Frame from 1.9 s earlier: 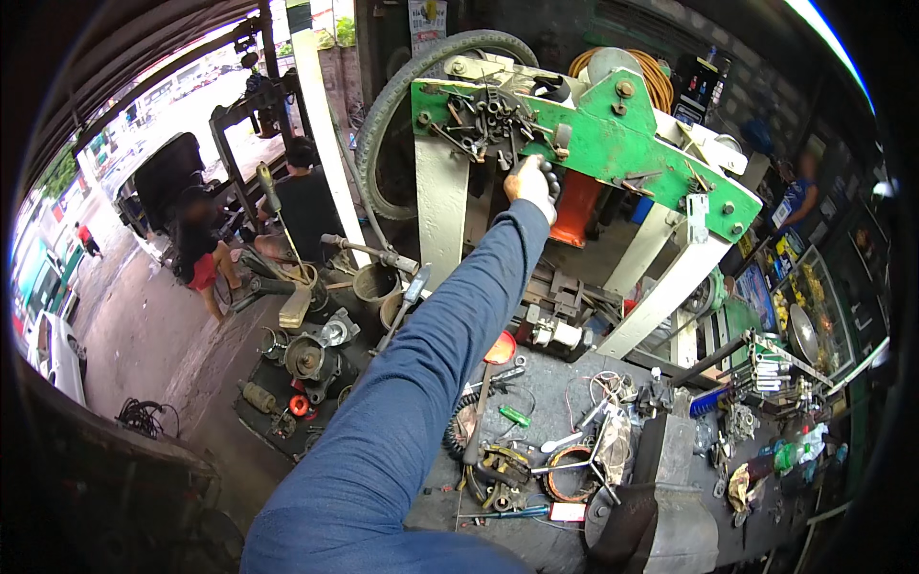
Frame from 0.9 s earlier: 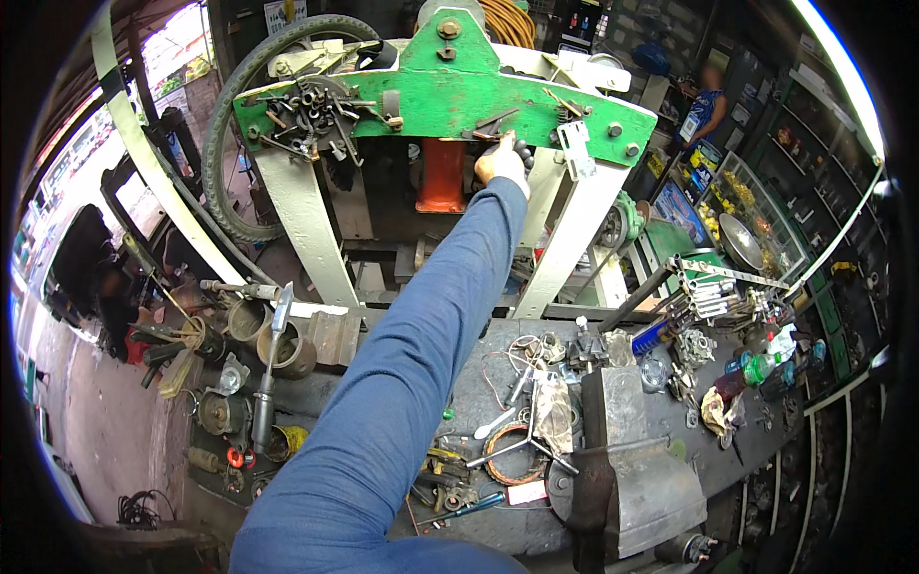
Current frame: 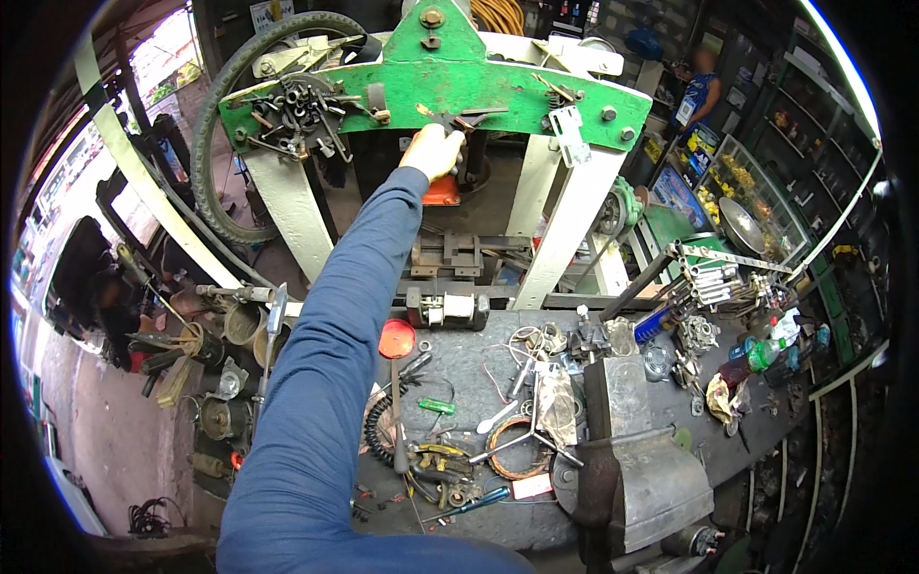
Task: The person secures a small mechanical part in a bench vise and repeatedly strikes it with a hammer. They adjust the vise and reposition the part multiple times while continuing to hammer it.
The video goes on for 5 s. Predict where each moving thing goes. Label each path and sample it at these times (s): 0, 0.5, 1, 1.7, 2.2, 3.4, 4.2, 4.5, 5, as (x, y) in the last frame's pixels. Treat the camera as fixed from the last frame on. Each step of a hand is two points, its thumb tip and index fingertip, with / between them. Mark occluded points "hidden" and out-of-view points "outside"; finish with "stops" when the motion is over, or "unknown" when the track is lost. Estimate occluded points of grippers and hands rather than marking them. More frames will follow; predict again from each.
bench vise handle bar: hidden (648, 565) (648, 565) (648, 565) outside outside outside outside outside
thin flat metal blade: (432, 116) (440, 125) (415, 107) (415, 107) (415, 107) hidden hidden hidden hidden
left hand: (462, 137)/(457, 148) (456, 125)/(461, 129) (452, 131)/(450, 129) (437, 150)/(445, 137) (412, 216)/(466, 215) outside outside outside outside
right hand: outside/(642, 568) (634, 573)/(643, 564) (633, 573)/(642, 564) outside/(642, 565) (632, 564)/(641, 556) outside outside outside outside

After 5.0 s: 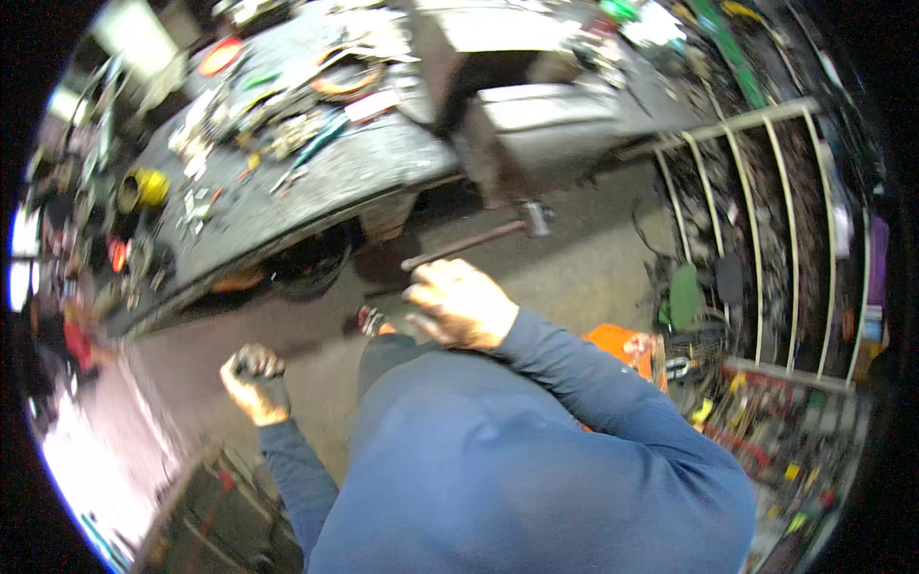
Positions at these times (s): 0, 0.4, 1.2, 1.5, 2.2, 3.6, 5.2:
left hand: (232, 353)/(247, 369) (355, 305)/(356, 326) (653, 330)/(644, 337) (647, 328)/(646, 331) (488, 321)/(479, 315) (483, 289)/(475, 289) (456, 399)/(452, 404)
right hand: (415, 326)/(417, 301) (527, 343)/(532, 325) (536, 448)/(534, 452) (576, 428)/(575, 429) (619, 402)/(621, 397) (616, 125)/(608, 109) (567, 210)/(557, 207)

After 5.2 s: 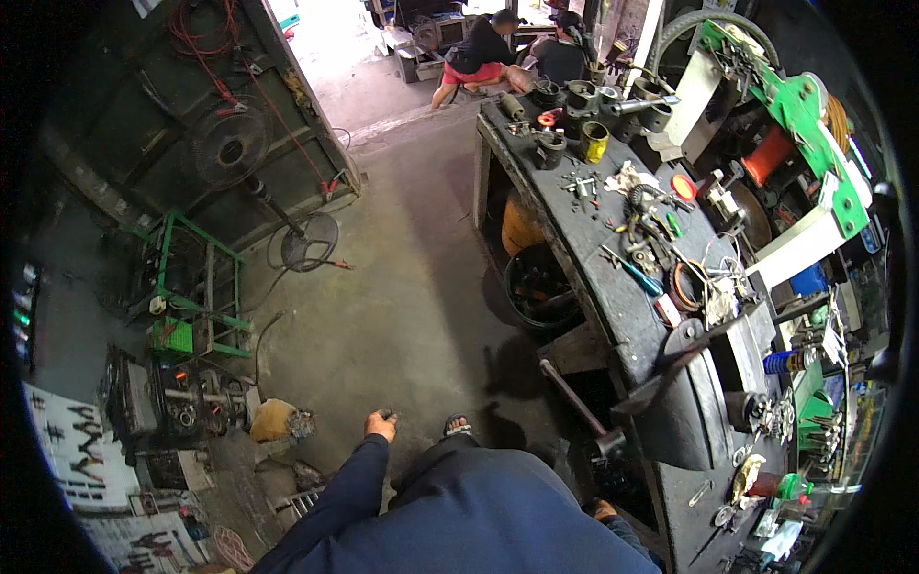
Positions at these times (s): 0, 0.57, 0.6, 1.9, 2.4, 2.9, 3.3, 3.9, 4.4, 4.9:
left hand: (396, 415)/(390, 412) (334, 375)/(335, 379) (330, 365)/(330, 369) (358, 162)/(355, 167) (372, 120)/(371, 125) (376, 108)/(372, 113) (386, 104)/(381, 108) (390, 95)/(386, 99) (392, 91)/(386, 93) (395, 89)/(391, 90)
right hand: (582, 518)/(583, 511) (511, 339)/(518, 337) (504, 317)/(510, 314) (475, 52)/(474, 53) (483, 41)/(484, 45) (485, 51)/(487, 51) (499, 42)/(503, 42) (504, 35)/(503, 37) (503, 44)/(506, 44) (512, 120)/(515, 127)

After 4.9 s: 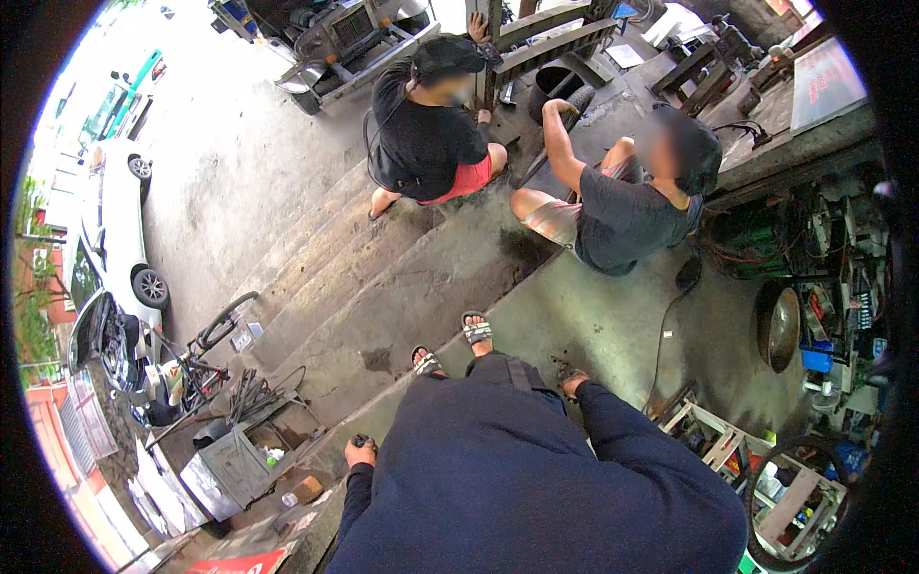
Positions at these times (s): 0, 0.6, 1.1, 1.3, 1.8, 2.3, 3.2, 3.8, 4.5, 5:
steel claw hammer: hidden hidden hidden hidden hidden (421, 193) (544, 417) (443, 547) hidden hidden
left hand: (370, 440)/(364, 440) (374, 426)/(367, 426) (427, 463)/(422, 467) (405, 444)/(402, 449) (372, 421)/(371, 425) (381, 473)/(375, 477) (398, 368)/(396, 362) (531, 568)/(537, 561) outside outside
right hand: (560, 388)/(563, 387) (495, 274)/(493, 265) (521, 298)/(524, 301) (521, 296)/(523, 298) (514, 253)/(521, 237) (455, 218)/(444, 182) (532, 425)/(533, 414) (437, 547)/(436, 545) outside outside

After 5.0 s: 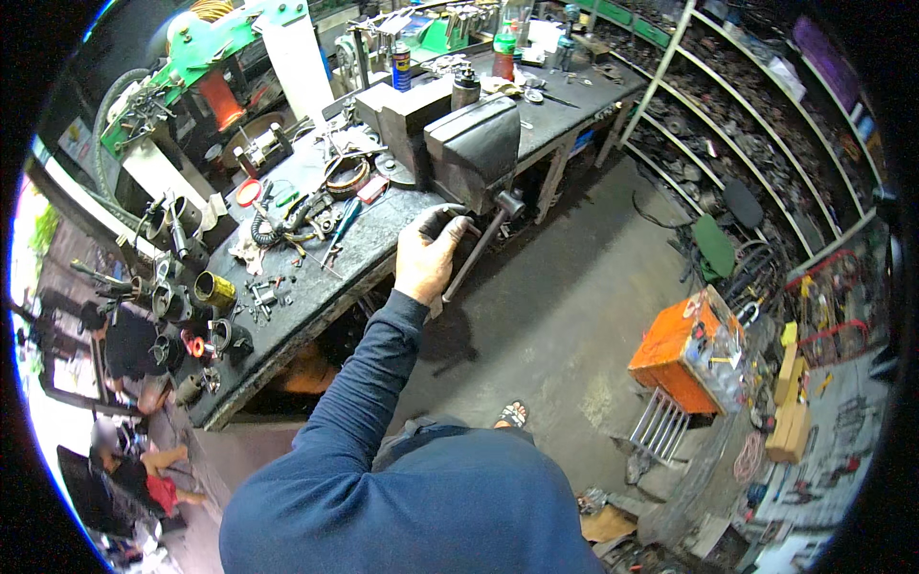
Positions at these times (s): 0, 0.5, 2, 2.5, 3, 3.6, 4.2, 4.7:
steel claw hammer: hidden (656, 362) (532, 142) (474, 72) (426, 11) (422, 34) (488, 109) (475, 96)
small steel punch: (468, 227) (446, 103) hidden hidden (444, 105) (447, 99) (435, 97) (436, 96)
left hand: (464, 222)/(464, 215) (446, 99)/(441, 103) (437, 79)/(429, 85) (443, 87)/(430, 90) (446, 96)/(438, 96) (446, 89)/(441, 93) (429, 91)/(431, 99) (431, 91)/(432, 97)
right hand: (555, 486)/(565, 488) (649, 364)/(651, 373) (547, 148)/(529, 149) (494, 76)/(483, 80) (454, 16)/(425, 12) (450, 39)/(430, 40) (502, 106)/(508, 116) (485, 91)/(482, 103)

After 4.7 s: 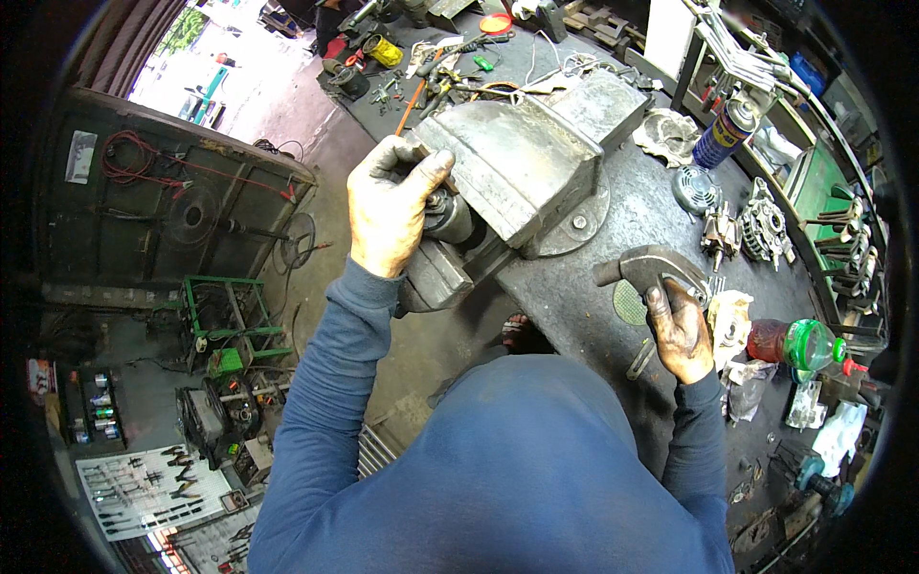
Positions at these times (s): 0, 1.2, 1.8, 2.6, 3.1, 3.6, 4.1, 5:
steel claw hammer: (653, 273) (510, 68) (659, 179) outside (548, 2) (636, 111) (504, 14) (618, 124)
small steel punch: (438, 169) hidden (416, 158) (416, 163) (416, 167) (411, 173) (428, 169) (397, 175)
left hand: (445, 158)/(433, 165) (489, 177)/(462, 179) (437, 154)/(426, 172) (451, 171)/(433, 183) (438, 163)/(425, 182) (424, 162)/(417, 179) (449, 175)/(429, 190) (415, 164)/(413, 183)
right hand: (652, 290)/(653, 290) (540, 121)/(542, 78) (662, 208)/(669, 193) outside (577, 50)/(581, 6) (646, 135)/(651, 129) (534, 43)/(531, 24) (627, 144)/(630, 141)

